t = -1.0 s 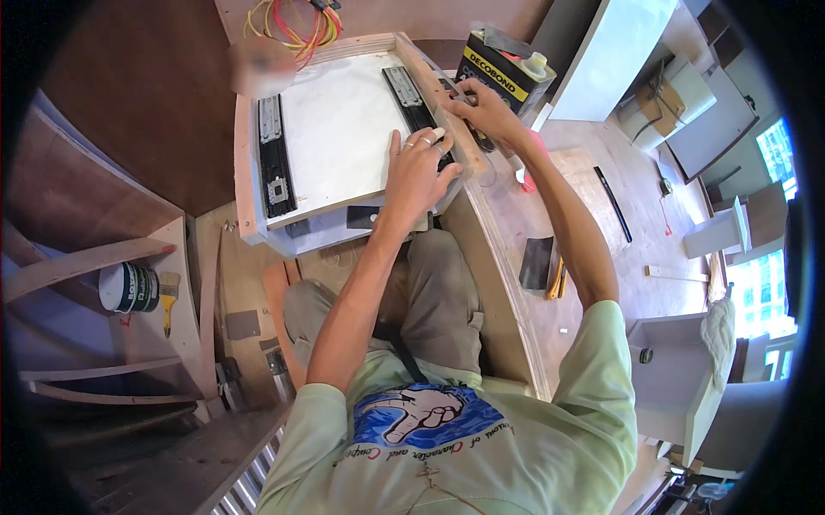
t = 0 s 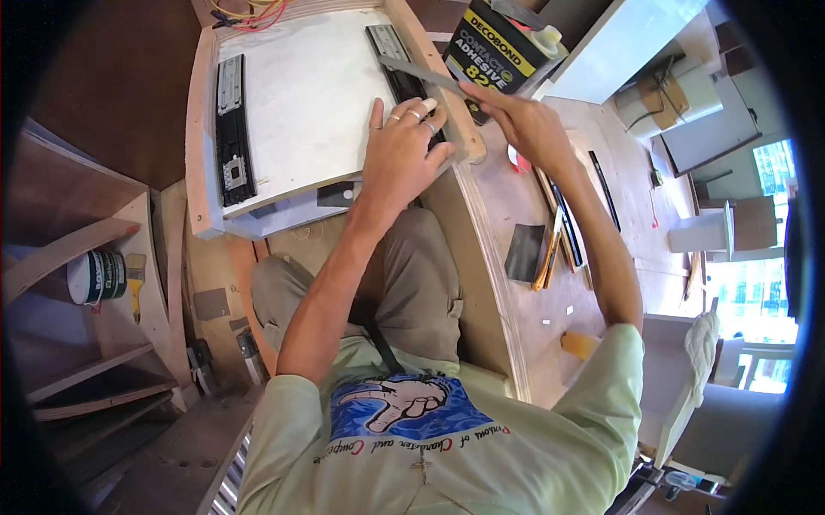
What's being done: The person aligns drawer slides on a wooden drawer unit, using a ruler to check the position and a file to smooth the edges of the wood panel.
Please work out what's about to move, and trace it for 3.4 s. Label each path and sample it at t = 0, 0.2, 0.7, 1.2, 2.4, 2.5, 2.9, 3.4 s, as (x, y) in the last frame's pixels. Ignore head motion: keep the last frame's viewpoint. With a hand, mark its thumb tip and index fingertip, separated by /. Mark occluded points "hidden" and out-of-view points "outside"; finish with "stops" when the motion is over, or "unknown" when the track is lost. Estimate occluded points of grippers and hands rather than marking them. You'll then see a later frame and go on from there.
metal file with wooden handle: (456, 88) (469, 107) (458, 90) (451, 80) (526, 129) (540, 137) (550, 142) (540, 146)
left hand: (452, 146)/(444, 112) (455, 151)/(445, 116) (453, 147)/(441, 111) (450, 146)/(440, 111) (438, 135)/(433, 113) (437, 132)/(433, 112) (431, 124)/(428, 105) (404, 80)/(410, 68)
right hand: (494, 111)/(472, 87) (498, 123)/(479, 98) (490, 109)/(472, 87) (485, 105)/(465, 83) (537, 129)/(516, 108) (549, 135)/(529, 117) (536, 148)/(525, 144) (524, 152)/(516, 145)

